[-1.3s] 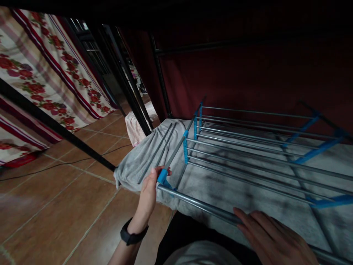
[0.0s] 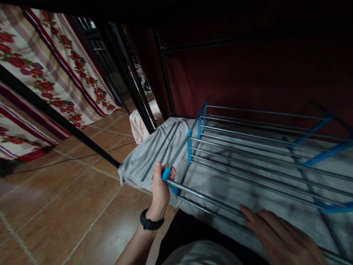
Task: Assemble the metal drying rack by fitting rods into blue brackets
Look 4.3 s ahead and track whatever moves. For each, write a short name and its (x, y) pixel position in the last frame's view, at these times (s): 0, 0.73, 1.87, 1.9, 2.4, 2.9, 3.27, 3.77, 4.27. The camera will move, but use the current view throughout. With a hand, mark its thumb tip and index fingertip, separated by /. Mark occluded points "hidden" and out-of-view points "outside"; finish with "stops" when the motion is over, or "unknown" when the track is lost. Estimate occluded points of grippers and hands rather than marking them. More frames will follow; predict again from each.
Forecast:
metal drying rack with blue brackets: (252, 160) (253, 160) (252, 161) (252, 161) (251, 161) (252, 161) (249, 161) (240, 157) (250, 155)
thin metal rod: (243, 228) (249, 229) (249, 228) (249, 228) (250, 229) (249, 226) (251, 222) stops
left hand: (158, 162)/(173, 176) (155, 168)/(172, 175) (169, 177)/(177, 181) stops
right hand: (263, 232)/(241, 211) (247, 245)/(230, 230) (232, 227)/(226, 217) (232, 227)/(226, 218) (233, 226)/(225, 218) (233, 228)/(226, 216) outside/(296, 262) outside outside

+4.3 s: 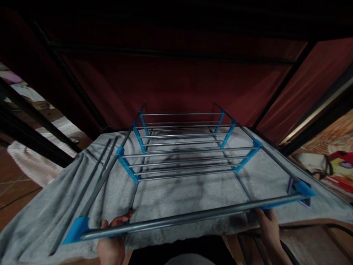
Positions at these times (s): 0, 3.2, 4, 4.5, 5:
thin metal rod: (101, 173) (203, 232) (198, 227) (196, 225) (188, 223)
right hand: (258, 208)/(258, 203) (187, 262)/(178, 254) (218, 228)/(213, 224) (220, 222)/(213, 223) (174, 244)/(168, 232)

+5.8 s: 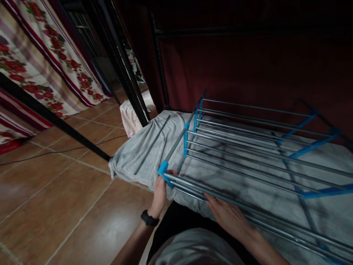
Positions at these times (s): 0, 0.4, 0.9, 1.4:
left hand: (164, 172)/(172, 176) (165, 170)/(173, 183) stops

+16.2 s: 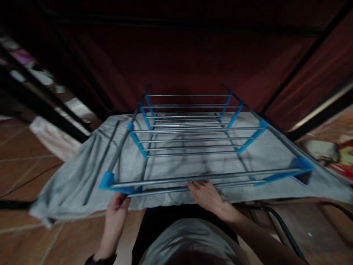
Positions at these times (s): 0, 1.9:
metal drying rack with blue brackets: (194, 141) (186, 137)
left hand: (131, 198)/(132, 193) (128, 189)/(130, 193)
right hand: (193, 191)/(188, 189) (161, 194)/(154, 190)

